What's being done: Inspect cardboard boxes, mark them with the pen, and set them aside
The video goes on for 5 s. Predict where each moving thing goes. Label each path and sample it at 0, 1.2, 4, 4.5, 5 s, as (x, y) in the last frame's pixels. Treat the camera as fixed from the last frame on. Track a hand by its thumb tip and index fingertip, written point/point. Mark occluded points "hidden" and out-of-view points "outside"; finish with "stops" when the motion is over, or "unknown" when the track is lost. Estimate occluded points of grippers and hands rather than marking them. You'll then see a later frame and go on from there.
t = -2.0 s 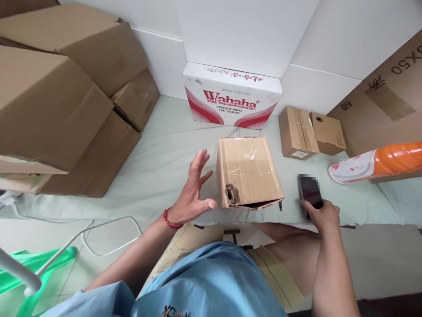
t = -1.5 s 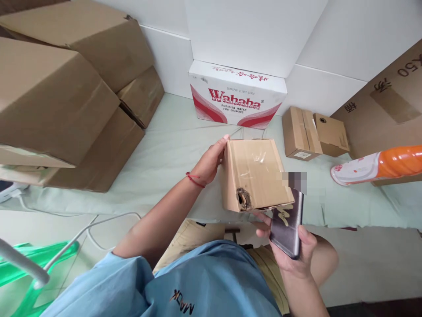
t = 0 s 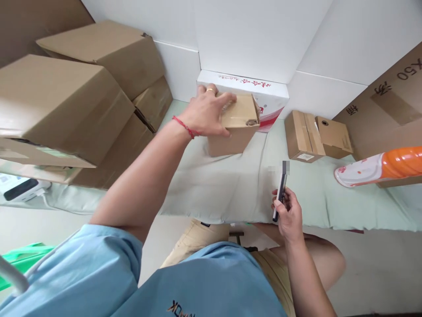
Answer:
taped cardboard box with torn corner: (234, 123) (268, 122) (105, 40) stops
black smartphone: (281, 189) (302, 167) (319, 194) stops
long cardboard box with white label: (304, 136) (304, 136) (304, 136) (304, 136) (317, 133)
left hand: (237, 127)/(232, 101) (267, 146)/(265, 127) (218, 130)/(213, 116) (229, 178)/(229, 172) (229, 177)/(230, 172)
right hand: (273, 198)/(280, 188) (265, 176)/(302, 162) (304, 200)/(324, 198) (300, 161)/(336, 150) (334, 151)/(322, 149)

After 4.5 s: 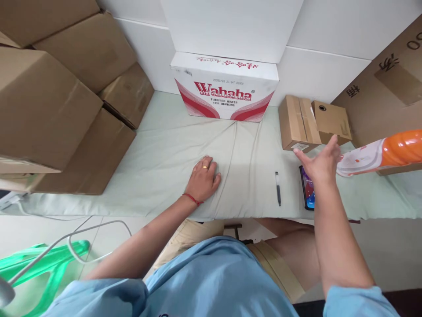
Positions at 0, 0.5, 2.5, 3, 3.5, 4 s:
long cardboard box with white label: (299, 123) (309, 120) (224, 186) (233, 191) (242, 195) (274, 185)
left hand: (218, 174)/(218, 167) (218, 173)/(219, 168) (198, 184)/(215, 164) unknown
right hand: (294, 152)/(333, 138) (330, 140)/(317, 138) (274, 222)/(267, 201) (270, 231)/(269, 205) (265, 239)/(306, 207) (277, 222)/(322, 196)

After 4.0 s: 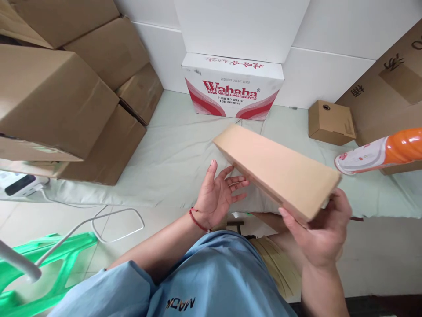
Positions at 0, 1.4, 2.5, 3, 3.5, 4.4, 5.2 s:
long cardboard box with white label: (278, 172) (227, 175) (240, 181) (238, 182) (237, 180) stops
black and clear pen: (277, 178) (277, 178) (300, 165) (246, 135) (247, 140) (247, 139) (251, 138)
left hand: (217, 158)/(238, 168) (205, 163)/(187, 130) (239, 194)/(247, 178) (240, 198)/(249, 181) stops
right hand: (280, 212)/(324, 187) (268, 226)/(247, 239) (288, 164)/(299, 168) (228, 134)/(226, 138) (231, 137)/(228, 143) (232, 136)/(228, 142) (237, 137)/(234, 145)

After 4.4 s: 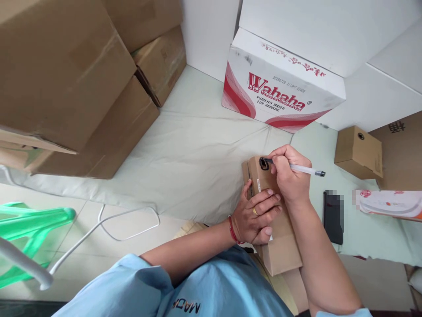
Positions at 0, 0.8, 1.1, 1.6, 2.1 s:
long cardboard box with white label: (274, 214) (273, 215) (273, 215) (275, 215) (259, 211)
black and clear pen: (296, 167) (303, 168) (301, 169) (327, 167) (294, 196)
left hand: (272, 232)/(284, 212) (271, 232)/(284, 211) (272, 231)/(284, 211) (271, 230)/(282, 211) (246, 225)/(259, 210)
right hand: (276, 157)/(269, 162) (284, 160)/(278, 169) (282, 161)/(276, 171) (314, 151)/(305, 147) (296, 208)/(296, 197)

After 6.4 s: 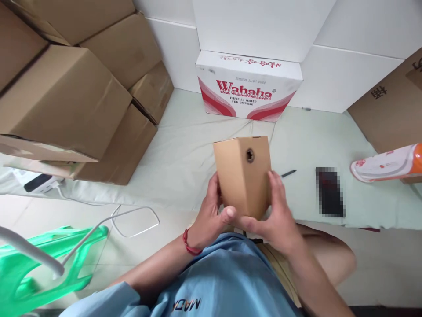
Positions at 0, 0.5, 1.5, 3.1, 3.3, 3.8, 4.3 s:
small flat cardboard box with round black mark: (243, 175) (233, 187) (246, 189) (297, 211) (294, 201) (289, 198) (304, 238)
left hand: (238, 199)/(227, 171) (220, 192)/(215, 183) (224, 185)/(234, 190) (236, 196)/(242, 206) (250, 210)/(236, 216) (254, 219)/(249, 208) (235, 201)/(254, 187)

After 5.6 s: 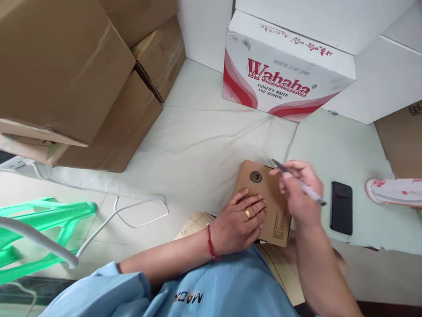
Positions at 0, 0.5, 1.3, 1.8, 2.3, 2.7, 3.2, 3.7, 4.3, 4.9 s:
black and clear pen: (298, 182) (282, 190) (281, 192) (288, 188) (289, 189) (287, 193) (281, 194) (282, 192) (278, 192) (277, 191)
right hand: (289, 173)/(290, 171) (262, 179)/(260, 182) (263, 183)/(260, 188) (271, 177)/(269, 179) (273, 181)/(271, 187) (270, 183)/(268, 190) (262, 182)/(259, 187) (263, 179)/(261, 183) (259, 178)/(257, 181) (260, 178)/(258, 183)

